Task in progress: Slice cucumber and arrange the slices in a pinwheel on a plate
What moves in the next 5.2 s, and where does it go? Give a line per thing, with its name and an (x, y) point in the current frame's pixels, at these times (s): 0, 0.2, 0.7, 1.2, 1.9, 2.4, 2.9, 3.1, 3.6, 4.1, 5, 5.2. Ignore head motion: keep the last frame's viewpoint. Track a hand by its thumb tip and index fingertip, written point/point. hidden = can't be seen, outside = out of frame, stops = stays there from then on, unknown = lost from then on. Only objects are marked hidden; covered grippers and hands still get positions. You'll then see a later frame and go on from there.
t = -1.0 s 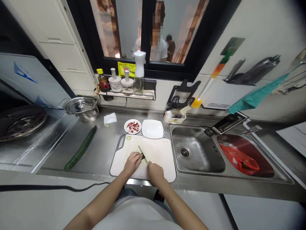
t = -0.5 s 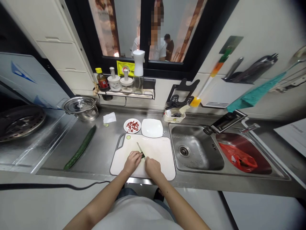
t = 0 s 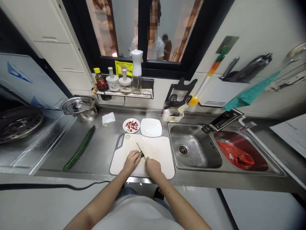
kitchen knife with black handle: (142, 153) (144, 156) (147, 162) (149, 164) (153, 157) (153, 159) (154, 160) (156, 158) (157, 158) (156, 157) (150, 153) (148, 153)
thin cucumber slice: hidden hidden hidden hidden (152, 152) (149, 152) (146, 149) (136, 143) (130, 137) stops
left hand: (140, 156)/(143, 154) (140, 156)/(142, 154) (140, 155)/(142, 154) (140, 155)/(142, 154) (137, 153)/(138, 151) (145, 152)/(145, 147) (146, 149)/(146, 149) (136, 142)/(135, 143) (127, 138)/(127, 136) (129, 138)/(129, 137) (137, 153)/(138, 151) (139, 155)/(141, 153)
right hand: (148, 161)/(147, 162) (150, 164)/(149, 165) (153, 170)/(152, 170) (155, 172)/(154, 173) (158, 165)/(158, 156) (157, 166)/(156, 156) (160, 167)/(158, 157) (162, 166)/(161, 157) (163, 165)/(162, 158) (162, 165)/(161, 158) (155, 161)/(154, 163) (152, 161)/(152, 163)

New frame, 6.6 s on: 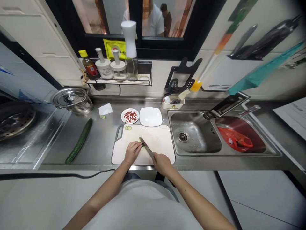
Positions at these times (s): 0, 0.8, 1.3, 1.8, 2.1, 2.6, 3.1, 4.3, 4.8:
kitchen knife with black handle: (148, 149) (149, 151) (145, 145) (146, 146) (144, 144) stops
right hand: (155, 157)/(154, 158) (154, 157)/(153, 157) (150, 152)/(150, 152) (152, 155)/(151, 155) (149, 151)/(148, 151) (149, 151)/(148, 151) (150, 153)/(149, 153) (149, 152)/(149, 153) (148, 152)/(148, 152)

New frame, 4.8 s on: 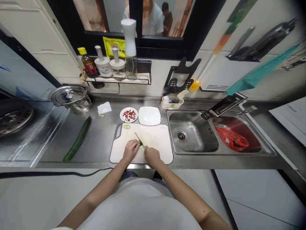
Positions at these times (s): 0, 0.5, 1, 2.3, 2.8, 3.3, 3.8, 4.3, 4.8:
kitchen knife with black handle: (142, 143) (143, 145) (142, 144) (144, 148) (147, 151) (153, 147) (151, 146) (153, 147) (154, 145)
thin cucumber slice: hidden hidden hidden hidden hidden (150, 142) (147, 140) (146, 141) (131, 129)
left hand: (139, 144)/(141, 143) (139, 144)/(141, 143) (139, 145)/(141, 143) (139, 145)/(141, 143) (139, 144)/(140, 142) (137, 144)/(139, 141) (140, 140)/(140, 136) (147, 140)/(146, 139) (131, 129)/(130, 129)
right hand: (147, 150)/(146, 150) (148, 152)/(147, 153) (148, 151)/(147, 151) (150, 155)/(149, 155) (153, 159)/(152, 158) (158, 154)/(157, 153) (156, 153)/(157, 145) (156, 153)/(157, 145) (161, 152)/(161, 147)

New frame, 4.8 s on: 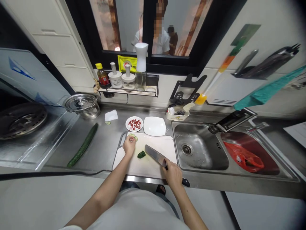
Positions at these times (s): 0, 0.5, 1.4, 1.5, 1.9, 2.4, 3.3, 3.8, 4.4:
kitchen knife with black handle: (158, 157) (158, 157) (157, 157) (157, 158) (156, 159) (164, 151) (148, 155) (147, 155) (149, 159)
left hand: (135, 139)/(134, 138) (134, 137)/(133, 136) (134, 138)/(134, 137) (134, 138)/(134, 137) (134, 142)/(134, 140) (140, 153)/(141, 152) (141, 154)/(143, 152) stops
right hand: (165, 166)/(165, 160) (164, 165)/(164, 159) (163, 165)/(163, 161) (163, 165)/(163, 161) (162, 166)/(162, 163) (165, 160)/(162, 162) (153, 162)/(153, 165) (152, 164)/(153, 165) (155, 168)/(154, 168)

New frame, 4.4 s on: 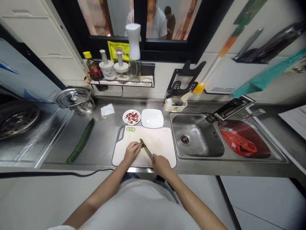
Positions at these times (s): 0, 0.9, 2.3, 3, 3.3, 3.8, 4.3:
kitchen knife with black handle: (148, 151) (146, 149) (145, 148) (143, 144) (142, 143) (145, 149) (141, 142)
right hand: (154, 159)/(153, 159) (152, 157)/(150, 157) (150, 155)/(149, 155) (149, 152)/(148, 153) (148, 151)/(147, 151) (151, 157)/(150, 157) (146, 148)/(145, 148)

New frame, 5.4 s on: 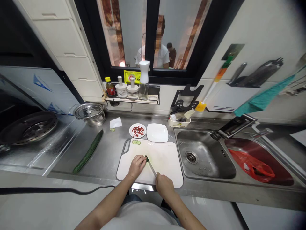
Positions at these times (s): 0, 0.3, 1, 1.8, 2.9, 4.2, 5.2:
kitchen knife with black handle: (152, 167) (153, 169) (156, 172) (158, 163) (163, 164) (163, 164) (161, 163)
thin cucumber slice: hidden hidden (149, 159) (154, 156) (140, 147) (140, 142) (140, 142)
left hand: (145, 160)/(147, 158) (145, 160)/(147, 158) (144, 160)/(146, 158) (140, 150)/(141, 147) (138, 147)/(138, 146) (138, 145)/(139, 143) (140, 153)/(141, 153)
right hand: (160, 177)/(157, 177) (160, 179)/(158, 179) (162, 181)/(162, 182) (166, 172)/(165, 162) (170, 172)/(170, 164) (170, 171)/(169, 166) (167, 169)/(166, 168)

